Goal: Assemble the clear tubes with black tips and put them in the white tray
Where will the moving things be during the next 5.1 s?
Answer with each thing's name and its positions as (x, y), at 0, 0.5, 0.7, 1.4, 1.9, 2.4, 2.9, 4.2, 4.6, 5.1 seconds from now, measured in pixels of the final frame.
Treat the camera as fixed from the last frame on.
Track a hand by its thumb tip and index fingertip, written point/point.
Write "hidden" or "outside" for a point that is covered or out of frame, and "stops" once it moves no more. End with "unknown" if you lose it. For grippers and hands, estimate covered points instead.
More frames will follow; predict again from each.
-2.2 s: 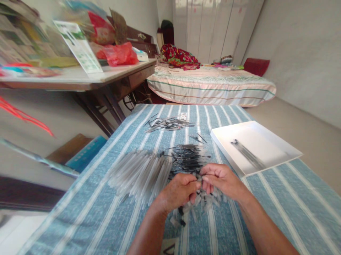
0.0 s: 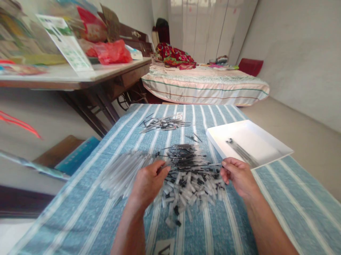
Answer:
clear pen tube: (163, 166) (131, 157) (132, 158) hidden hidden hidden hidden hidden hidden hidden
clear pen tube: hidden hidden hidden hidden (203, 161) (169, 179) (149, 156) (194, 180) stops
thin black pen refill: (209, 169) (199, 156) hidden hidden hidden hidden hidden hidden hidden hidden
left hand: (168, 169)/(165, 175) (132, 160)/(130, 160) (133, 162)/(128, 160) (147, 155)/(145, 157) (185, 164)/(187, 160) (167, 160)/(170, 161) (146, 147)/(150, 148) (198, 183)/(199, 192) stops
right hand: (222, 163)/(224, 168) (207, 157)/(208, 160) (208, 165)/(211, 171) unknown

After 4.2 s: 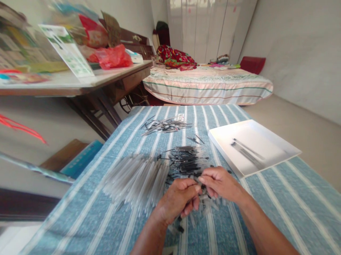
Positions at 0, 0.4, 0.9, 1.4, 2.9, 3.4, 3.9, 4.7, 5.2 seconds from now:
clear pen tube: (197, 184) (198, 186) (198, 186) (199, 186) (158, 167) (133, 160) hidden hidden hidden
clear pen tube: (244, 154) (244, 154) (244, 154) (244, 154) (244, 154) (244, 154) (241, 148) (194, 182) (172, 189)
left hand: (201, 187)/(202, 196) (201, 187)/(202, 197) (202, 187)/(203, 196) (202, 187)/(203, 197) (163, 169)/(163, 173) (135, 163)/(130, 163) (152, 159)/(150, 160) (190, 169)/(195, 170) (171, 165)/(173, 167)
right hand: (200, 179)/(205, 188) (200, 181)/(202, 185) (200, 179)/(206, 188) (201, 183)/(203, 186) (216, 151)/(217, 156) (220, 174)/(222, 181) (249, 156)/(248, 156) (199, 195)/(205, 200) (174, 196)/(180, 214)

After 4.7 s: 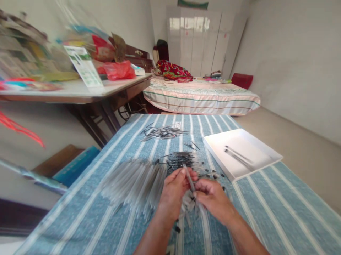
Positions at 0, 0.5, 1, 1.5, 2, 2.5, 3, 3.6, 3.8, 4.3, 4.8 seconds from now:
clear pen tube: (190, 181) (168, 190) (166, 189) (161, 171) (183, 185) (195, 188) (197, 188) stops
left hand: (187, 170)/(191, 172) (169, 167)/(171, 169) (164, 165)/(167, 168) (153, 156)/(156, 159) (189, 170)/(190, 177) (202, 187)/(201, 195) (203, 188)/(202, 197) (202, 190)/(203, 199) stops
right hand: (195, 195)/(200, 199) (172, 196)/(177, 214) (172, 199)/(179, 215) (179, 215)/(189, 235) (206, 179)/(211, 187) (200, 175)/(206, 192) (201, 183)/(202, 188) (202, 186)/(201, 186) (201, 182)/(207, 193) (202, 185)/(202, 188) (204, 188)/(204, 189)

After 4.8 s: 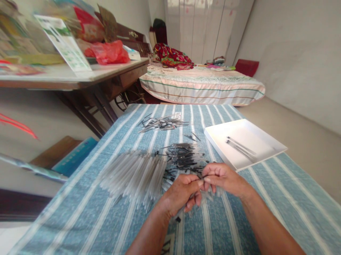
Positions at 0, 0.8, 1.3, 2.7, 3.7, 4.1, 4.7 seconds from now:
clear pen tube: (199, 182) (190, 187) (151, 158) hidden hidden hidden hidden
clear pen tube: (240, 148) (240, 148) (240, 148) (234, 145) (184, 188) (179, 183) (174, 182)
thin black pen refill: hidden (208, 173) (206, 166) hidden hidden hidden hidden
left hand: (203, 182)/(204, 191) (196, 186)/(193, 195) (157, 157)/(156, 161) (133, 155)/(130, 156) (186, 163)/(190, 165) (176, 159)/(180, 160) (171, 159)/(174, 160)
right hand: (204, 180)/(205, 181) (216, 167)/(218, 171) (217, 160)/(219, 165) (241, 152)/(240, 150) (197, 181)/(196, 192) (180, 189)/(181, 203) (181, 191)/(181, 208)

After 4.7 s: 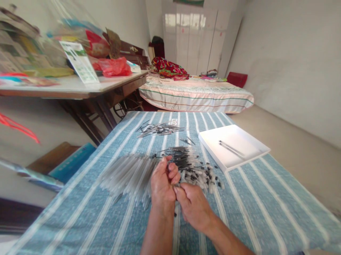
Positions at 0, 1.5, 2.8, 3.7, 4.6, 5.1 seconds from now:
clear pen tube: (170, 176) (194, 182) (197, 186) (197, 186) (183, 177) (179, 172)
thin black pen refill: hidden hidden hidden hidden (201, 153) (195, 158)
left hand: (168, 159)/(171, 159) (198, 183)/(198, 193) (200, 187)/(200, 197) (201, 188)/(201, 197) (191, 177)/(190, 184) (186, 172)/(184, 180)
right hand: (177, 186)/(177, 201) (196, 173)/(204, 186) (199, 179)/(202, 187) (201, 178)/(204, 185) (214, 146)/(216, 151) (204, 152)/(205, 155)

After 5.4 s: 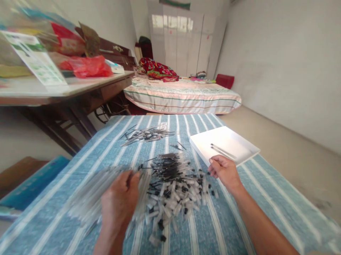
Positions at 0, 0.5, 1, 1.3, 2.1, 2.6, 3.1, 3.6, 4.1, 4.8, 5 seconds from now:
clear pen tube: (133, 174) (111, 176) hidden hidden hidden hidden hidden hidden hidden hidden hidden
clear pen tube: (223, 153) (220, 151) (210, 167) (176, 188) (151, 184) (169, 186) (173, 200) (178, 196) stops
left hand: (138, 176)/(137, 176) (115, 178)/(109, 177) (142, 173)/(140, 173) (172, 177)/(175, 175) (136, 164)/(136, 171) (175, 172)/(176, 174) (181, 189)/(182, 195) (184, 195)/(184, 204) stops
right hand: (210, 160)/(209, 164) (229, 156)/(226, 156) (208, 167)/(208, 170) (182, 200)/(184, 204) (157, 216)/(158, 229) (191, 173)/(190, 171) (188, 170)/(191, 183) (182, 181)/(189, 198) (183, 186)/(185, 193) (183, 187)/(184, 192) (184, 185)/(188, 194)

